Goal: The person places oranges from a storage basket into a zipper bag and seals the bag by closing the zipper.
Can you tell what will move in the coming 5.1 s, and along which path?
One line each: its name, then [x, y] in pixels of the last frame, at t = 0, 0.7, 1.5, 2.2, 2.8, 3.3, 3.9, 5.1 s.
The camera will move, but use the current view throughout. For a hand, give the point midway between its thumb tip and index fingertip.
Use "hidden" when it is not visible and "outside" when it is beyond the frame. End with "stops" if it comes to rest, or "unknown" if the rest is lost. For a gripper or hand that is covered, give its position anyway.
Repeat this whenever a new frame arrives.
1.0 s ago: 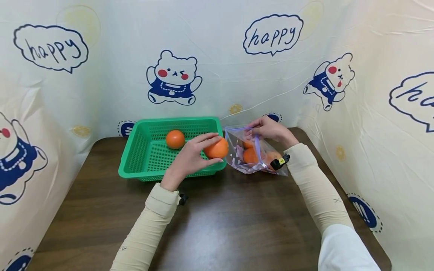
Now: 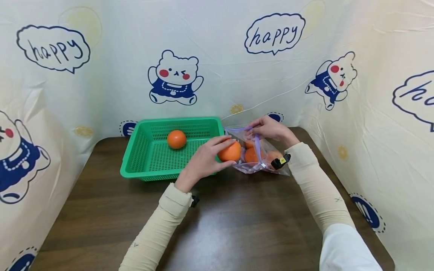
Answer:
orange: [230, 151] [234, 153] [240, 157] [245, 161] stops
left hand: [229, 154] [232, 156] [235, 158] [210, 154] [186, 153] [178, 151] [177, 146] [176, 141]

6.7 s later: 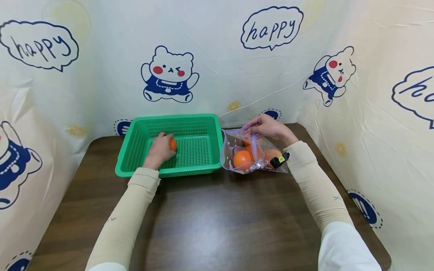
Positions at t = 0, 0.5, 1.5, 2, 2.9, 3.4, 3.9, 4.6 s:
orange: [170, 145] [170, 145] [172, 145] [176, 142] [183, 139] [191, 140] [200, 143] [213, 146]
left hand: [167, 143] [167, 143] [168, 142] [172, 140] [181, 137] [190, 137] [199, 141] [210, 148]

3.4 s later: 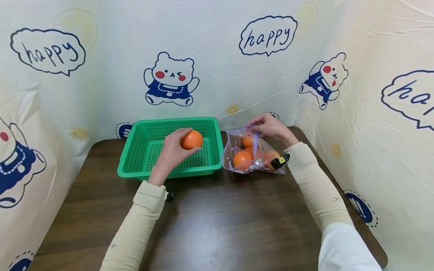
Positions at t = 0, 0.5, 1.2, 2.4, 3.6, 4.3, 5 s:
orange: [192, 141] [201, 144] [213, 146] [229, 148] [240, 147] [244, 148] [244, 144]
left hand: [190, 139] [199, 143] [210, 149] [226, 152] [237, 151] [241, 151] [234, 148]

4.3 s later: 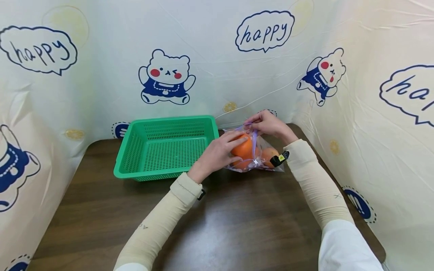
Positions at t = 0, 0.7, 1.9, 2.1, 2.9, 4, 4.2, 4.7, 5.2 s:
orange: [241, 162] [241, 162] [241, 162] [241, 162] [241, 162] [243, 161] [242, 162] [242, 160] [237, 144]
orange: [242, 146] [242, 142] [243, 144] [243, 144] [243, 144] [236, 145] [237, 144] [248, 139] [259, 137]
clear zipper bag with purple seal: [253, 151] [251, 149] [251, 149] [251, 149] [250, 152] [246, 154] [246, 154] [247, 151] [246, 142]
left hand: [239, 150] [232, 146] [249, 170] [247, 167] [244, 174] [246, 182] [245, 183] [230, 176] [218, 138]
right hand: [241, 125] [241, 123] [243, 123] [242, 124] [237, 129] [207, 138] [212, 141] [231, 124] [260, 105]

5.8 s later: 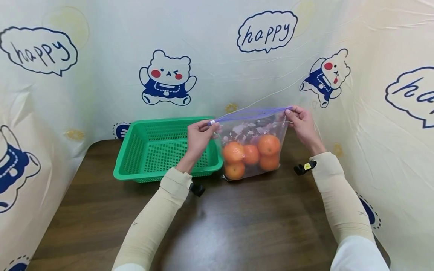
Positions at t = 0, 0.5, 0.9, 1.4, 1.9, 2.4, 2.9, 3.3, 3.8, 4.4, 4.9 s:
orange: [233, 152] [236, 151] [234, 146] [235, 143] [234, 147] [234, 148] [235, 147] [234, 147] [234, 148] stops
right hand: [279, 111] [276, 117] [285, 116] [290, 115] [285, 118] [285, 118] [284, 116] [263, 110] [244, 118] [248, 119] [232, 119]

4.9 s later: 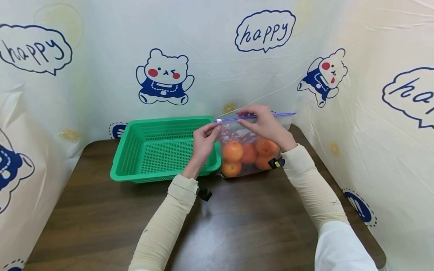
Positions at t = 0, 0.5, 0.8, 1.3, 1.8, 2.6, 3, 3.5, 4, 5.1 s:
right hand: [231, 119] [212, 121] [212, 122] [213, 123] [215, 123] [215, 128] [217, 128] [220, 127] [222, 125] [226, 125]

